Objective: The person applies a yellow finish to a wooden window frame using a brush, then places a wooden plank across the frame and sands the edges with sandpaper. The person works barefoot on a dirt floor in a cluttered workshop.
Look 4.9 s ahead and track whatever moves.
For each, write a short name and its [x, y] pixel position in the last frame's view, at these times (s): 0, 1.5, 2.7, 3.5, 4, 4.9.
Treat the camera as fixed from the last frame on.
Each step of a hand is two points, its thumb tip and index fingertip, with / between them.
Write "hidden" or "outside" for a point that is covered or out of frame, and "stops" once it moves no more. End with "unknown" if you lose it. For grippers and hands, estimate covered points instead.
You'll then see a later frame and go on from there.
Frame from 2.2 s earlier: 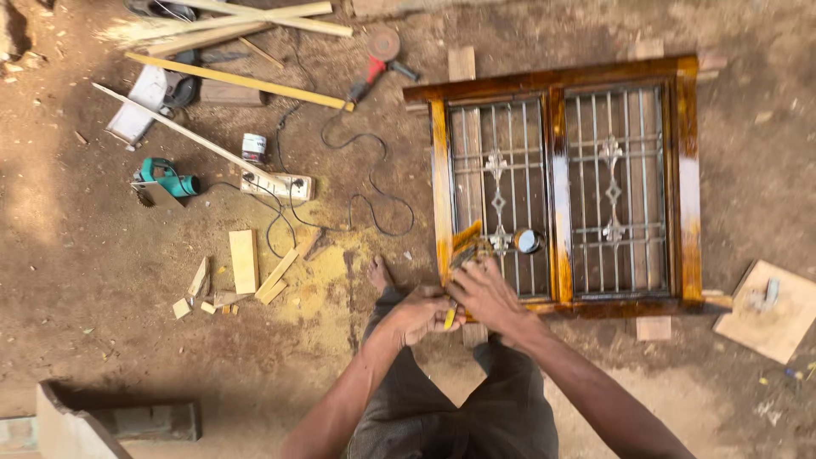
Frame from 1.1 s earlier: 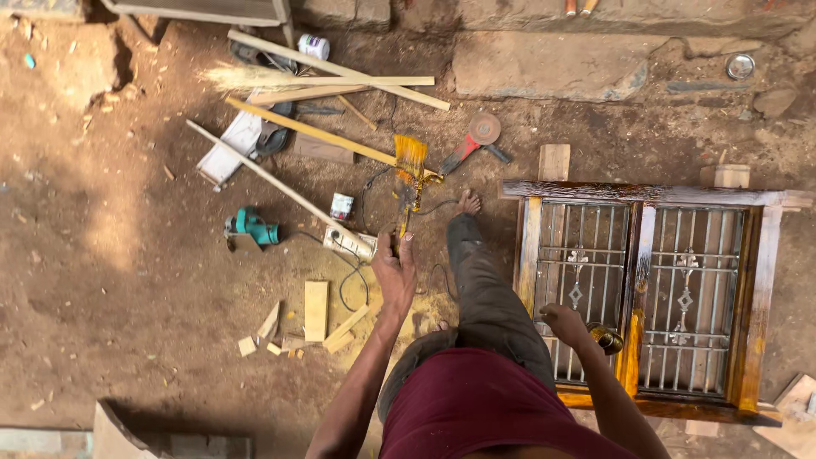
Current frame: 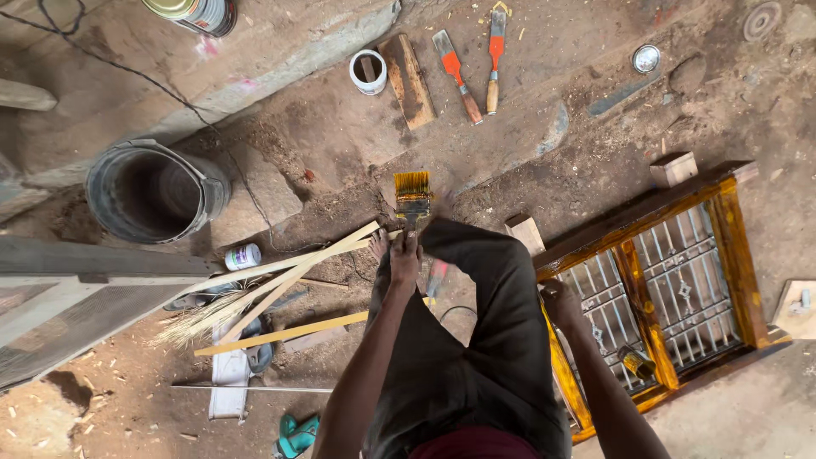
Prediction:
yellow-handled paintbrush: [412, 208] [404, 123] [403, 122] [391, 107] stops
wide orange chisel with dark wooden handle: [456, 74] [467, 145] [443, 110] [416, 96] [441, 95] [444, 124]
left hand: [417, 232]/[420, 236] [411, 137]/[414, 146] [412, 135]/[415, 143] [466, 109]/[444, 97] [463, 76]/[453, 70] [483, 163]/[439, 118]
right hand: [538, 284]/[537, 275] [497, 157]/[487, 138] [465, 97]/[467, 98] [415, 73]/[412, 58] [429, 64]/[431, 65] [459, 141]/[460, 135]

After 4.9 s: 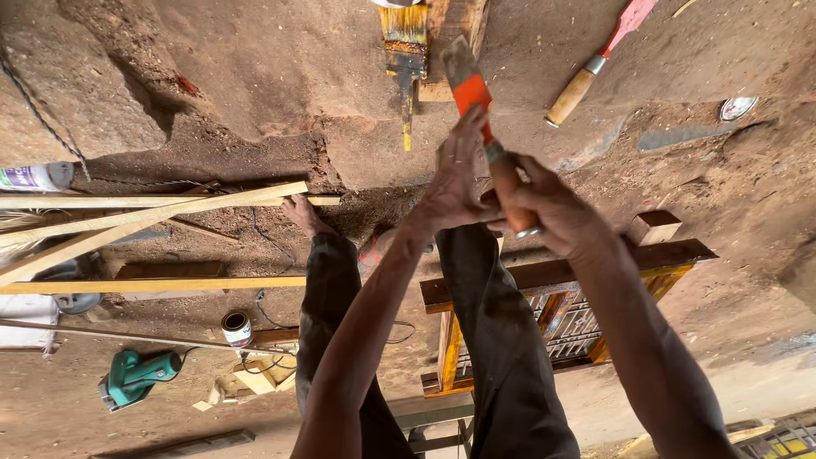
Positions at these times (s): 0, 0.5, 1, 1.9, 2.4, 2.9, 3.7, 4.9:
yellow-handled paintbrush: [405, 61] [405, 61] [400, 69] [376, 252] outside hidden outside outside
wide orange chisel with dark wooden handle: [485, 128] [509, 123] [555, 62] [531, 38] stops
left hand: [507, 216]/[483, 114] [454, 165]/[403, 113] [383, 111]/[382, 112] [314, 249]/[291, 226] [149, 343]/[87, 305] outside [712, 159]/[673, 64] [669, 405]/[664, 379]
right hand: [500, 196]/[498, 157] [529, 217]/[526, 162] [526, 114]/[571, 61] [391, 193]/[362, 197] [288, 292]/[277, 281] [533, 266]/[537, 261] [777, 373]/[781, 365] [616, 384]/[625, 384]

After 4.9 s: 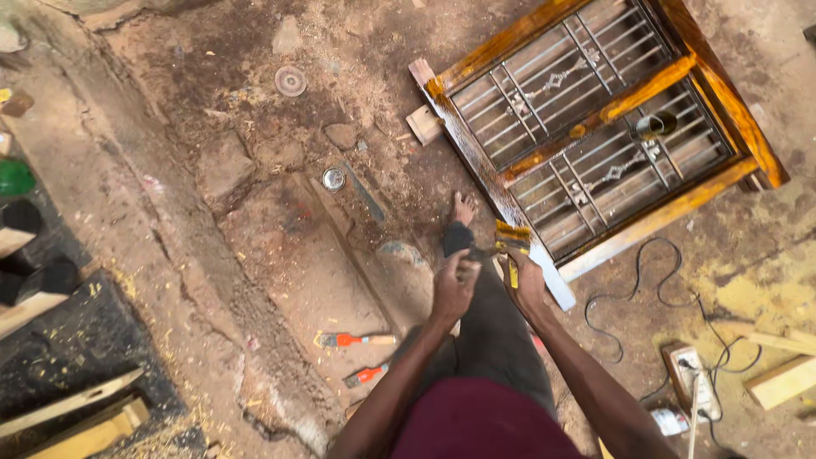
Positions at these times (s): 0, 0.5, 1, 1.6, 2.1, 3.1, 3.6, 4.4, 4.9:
yellow-handled paintbrush: [513, 250] [539, 258] [516, 281] [537, 237] [517, 199] [530, 221] [556, 252] [471, 221] [433, 264]
left hand: [477, 268]/[469, 254] [422, 132]/[423, 125] [445, 135]/[442, 139] [400, 154]/[401, 156] [315, 139]/[295, 131] [382, 164]/[383, 155] [398, 128]/[404, 122] [327, 51]/[355, 41] [406, 37]/[391, 40]
right hand: [505, 255]/[504, 240] [530, 259]/[531, 254] [509, 289]/[511, 283] [531, 244]/[533, 239] [512, 206]/[514, 203] [524, 205]/[533, 208] [562, 232]/[566, 242] [475, 203]/[482, 215] [440, 249]/[442, 260]

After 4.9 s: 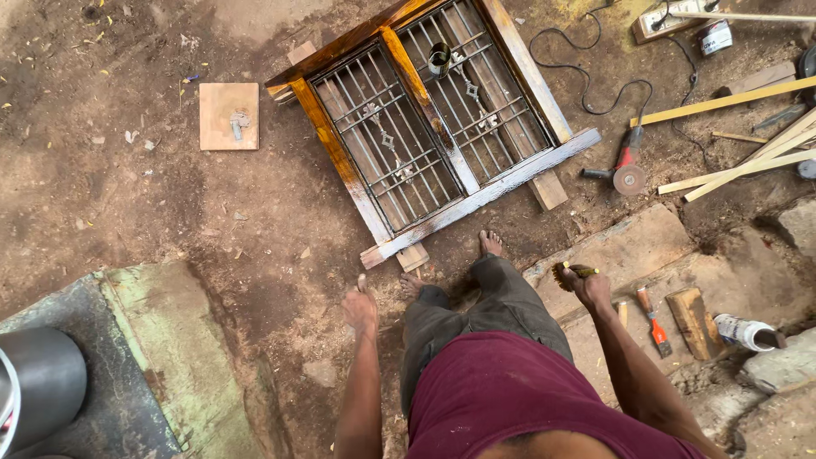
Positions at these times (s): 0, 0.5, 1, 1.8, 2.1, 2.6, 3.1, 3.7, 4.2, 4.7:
yellow-handled paintbrush: [571, 273] [648, 230] [676, 274] outside outside outside outside outside outside hidden
left hand: [365, 279]/[363, 291] [412, 255]/[406, 272] [472, 206]/[463, 210] [508, 172]/[495, 174] [528, 143]/[515, 152] outside outside outside outside outside
right hand: [558, 265]/[564, 263] [638, 217]/[641, 215] [672, 258]/[676, 260] outside outside outside outside outside outside unknown

